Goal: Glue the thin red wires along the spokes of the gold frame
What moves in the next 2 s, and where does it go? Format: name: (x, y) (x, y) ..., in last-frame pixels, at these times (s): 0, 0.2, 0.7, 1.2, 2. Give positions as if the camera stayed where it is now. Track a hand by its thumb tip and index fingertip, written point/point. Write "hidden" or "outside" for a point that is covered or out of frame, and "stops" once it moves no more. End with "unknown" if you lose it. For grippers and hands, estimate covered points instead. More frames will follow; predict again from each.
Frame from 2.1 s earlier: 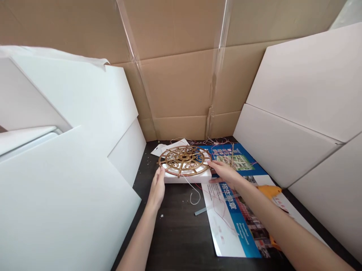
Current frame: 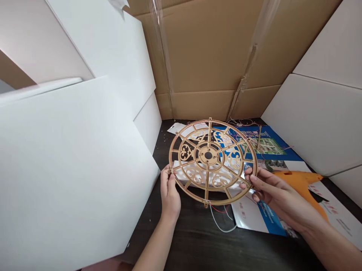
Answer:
round gold ornamental frame: (210, 159) (209, 158) (208, 164) (207, 168) (199, 164)
flat white box: (207, 176) (207, 177) (215, 179) (218, 168) (218, 168)
left hand: (171, 171)/(174, 164) (171, 172)/(173, 163) (168, 178)/(171, 179) (172, 176)/(173, 180) (178, 175)/(181, 170)
right hand: (247, 174)/(242, 172) (248, 175)/(242, 173) (245, 177)/(237, 176) (245, 180)/(237, 173) (244, 185)/(235, 178)

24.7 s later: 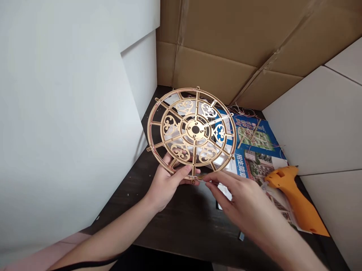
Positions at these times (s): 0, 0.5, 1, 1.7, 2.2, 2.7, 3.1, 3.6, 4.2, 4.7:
round gold ornamental frame: (193, 132) (194, 141) (196, 144) (199, 144) (205, 145) (205, 145) (205, 145) (205, 144) (202, 141) (203, 142)
thin red wire: (203, 181) hidden hidden hidden hidden hidden (189, 177) (190, 175) (191, 165) (190, 169)
left hand: (194, 164)/(186, 154) (187, 161)/(187, 161) (195, 178)/(192, 170) (194, 180)/(191, 170) (191, 182)/(191, 167) (193, 182)/(193, 168) (192, 182)/(192, 167) (193, 178)/(192, 166) (192, 178)/(192, 166) (190, 180)/(191, 164)
right hand: (209, 180)/(204, 181) (190, 170)/(195, 174) (187, 168)/(190, 171) (187, 170)/(190, 174) (190, 175)/(191, 177) (191, 175)/(194, 178) (192, 170)/(196, 177) (195, 166)/(195, 176) (191, 165)/(195, 173) (196, 161)/(195, 172)

